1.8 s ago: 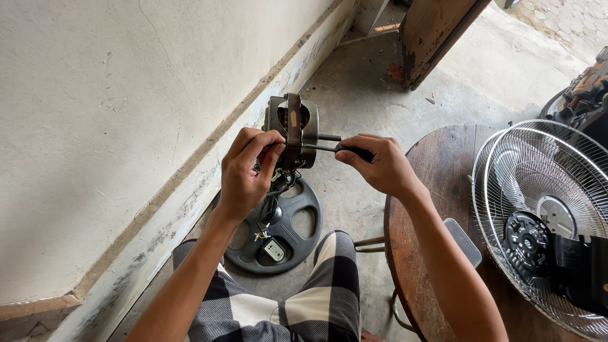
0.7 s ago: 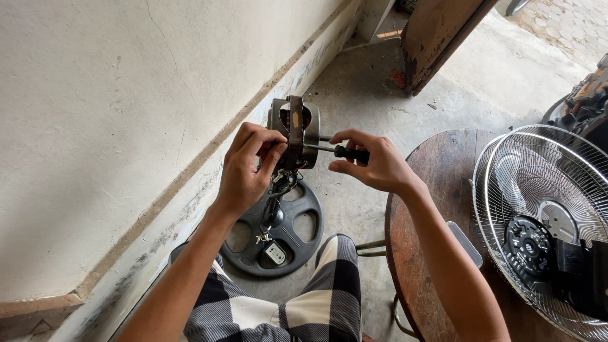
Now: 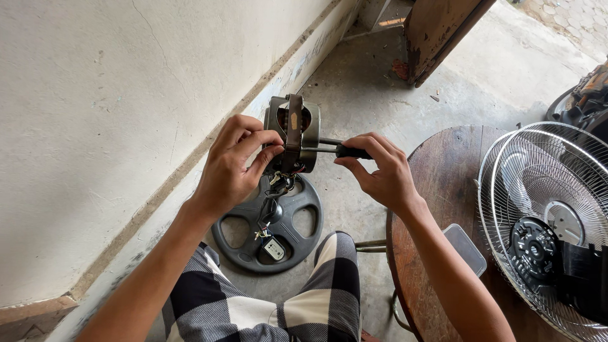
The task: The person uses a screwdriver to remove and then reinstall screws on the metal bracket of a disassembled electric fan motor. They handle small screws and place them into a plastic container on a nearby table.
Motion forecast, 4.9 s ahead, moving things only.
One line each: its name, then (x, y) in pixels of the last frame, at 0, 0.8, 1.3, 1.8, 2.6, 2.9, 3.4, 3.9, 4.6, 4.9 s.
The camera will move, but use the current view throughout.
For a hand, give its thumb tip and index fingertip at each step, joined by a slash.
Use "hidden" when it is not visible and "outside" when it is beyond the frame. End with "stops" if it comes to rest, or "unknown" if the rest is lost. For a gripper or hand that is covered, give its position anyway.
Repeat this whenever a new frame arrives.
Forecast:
right hand: (337, 161)/(345, 145) (341, 163)/(346, 151) (340, 161)/(345, 153) (339, 160)/(344, 155) (338, 156)/(343, 162) (337, 153)/(341, 164) (333, 161)/(338, 153) stops

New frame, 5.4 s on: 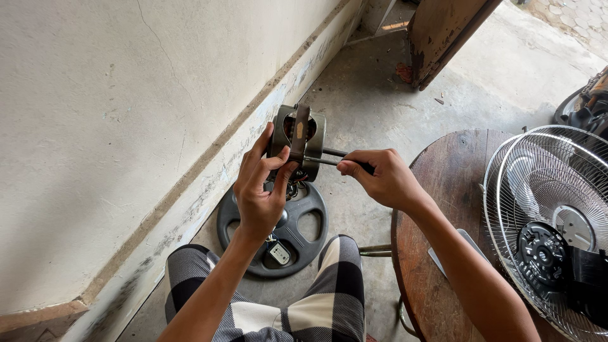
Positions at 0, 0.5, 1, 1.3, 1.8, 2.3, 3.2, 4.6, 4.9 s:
left hand: (295, 167)/(290, 161) (295, 167)/(289, 165) (295, 167)/(289, 161) (295, 172)/(289, 154) (294, 172)/(285, 150) (294, 170)/(287, 164) (297, 172)/(288, 164) (297, 176)/(289, 157) (296, 176)/(289, 157)
right hand: (340, 167)/(341, 167) (341, 161)/(345, 178) (340, 154)/(341, 185) (338, 172)/(334, 174) (337, 174)/(343, 162) (342, 168)/(340, 149) (341, 165)/(340, 162) (342, 179)/(344, 163) (343, 176)/(341, 161)

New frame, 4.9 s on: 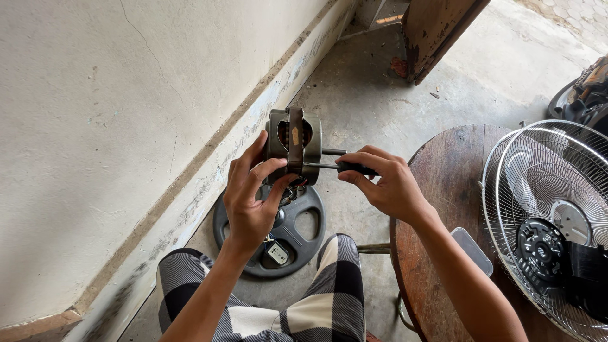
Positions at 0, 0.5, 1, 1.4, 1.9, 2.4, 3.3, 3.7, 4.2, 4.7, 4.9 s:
left hand: (292, 179)/(285, 161) (292, 180)/(284, 164) (293, 180)/(285, 163) (291, 177)/(282, 159) (293, 174)/(287, 169) (294, 176)/(287, 171) (294, 177)/(287, 170) (293, 176)/(286, 167) (293, 176)/(289, 165) (270, 145)/(266, 130) (268, 133)/(263, 96)
right hand: (340, 178)/(338, 163) (343, 168)/(342, 165) (341, 162)/(340, 175) (338, 181)/(345, 162) (337, 174)/(338, 158) (339, 172)/(338, 156) (341, 159)/(342, 169) (341, 158)/(336, 172) (334, 175)/(339, 158) (328, 171)/(333, 154) (329, 171)/(337, 155)

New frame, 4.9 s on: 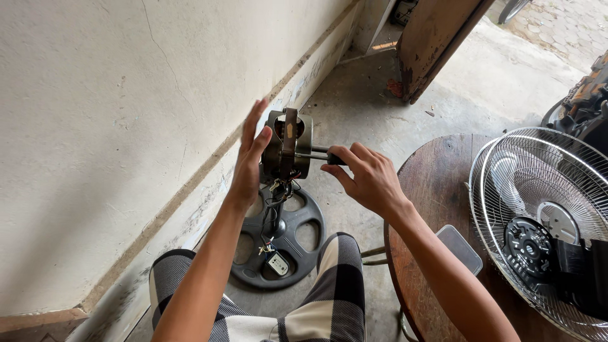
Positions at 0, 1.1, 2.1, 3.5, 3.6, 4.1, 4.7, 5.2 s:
left hand: (268, 132)/(264, 103) (279, 157)/(267, 111) (282, 157)/(270, 119) (277, 162)/(269, 123) stops
right hand: (324, 169)/(332, 154) (328, 170)/(337, 160) (332, 174)/(337, 157) (333, 171)/(333, 156) (334, 171)/(334, 157) (333, 172)/(333, 159) (333, 170)/(334, 162) (337, 169)/(333, 167)

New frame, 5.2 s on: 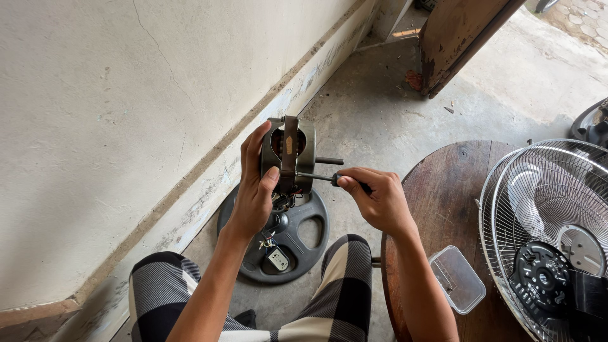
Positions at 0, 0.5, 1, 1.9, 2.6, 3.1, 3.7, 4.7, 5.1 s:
right hand: (340, 178)/(337, 175) (331, 195)/(339, 175) (335, 189)/(344, 174) (335, 188)/(340, 173) (336, 189)/(340, 180) (334, 192)/(340, 174) (341, 186)/(343, 168) stops

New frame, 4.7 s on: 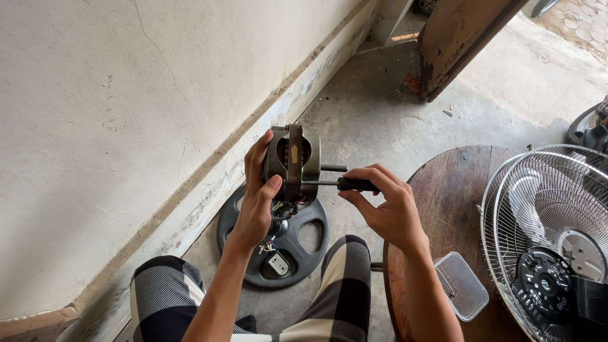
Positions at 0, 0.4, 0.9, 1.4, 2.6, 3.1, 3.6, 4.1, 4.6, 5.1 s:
black-handled screwdriver: (340, 183) (340, 182) (341, 184) (340, 185) (339, 192) (339, 191) (345, 179) (346, 170) stops
left hand: (278, 177)/(268, 134) (279, 174)/(266, 134) (279, 176)/(267, 134) (279, 177)/(266, 134) (277, 179)/(268, 134) (275, 177)/(267, 129) (312, 193)/(264, 142) (295, 185)/(264, 138) (283, 182)/(262, 137) (264, 176)/(259, 142)
right hand: (342, 194)/(345, 175) (342, 192)/(344, 177) (341, 192)/(344, 177) (340, 193)/(342, 180) (341, 191)/(338, 192) (341, 195)/(339, 190) (348, 186)/(345, 178) (348, 177)/(345, 168) (334, 180)/(339, 164) (328, 180)/(333, 157)

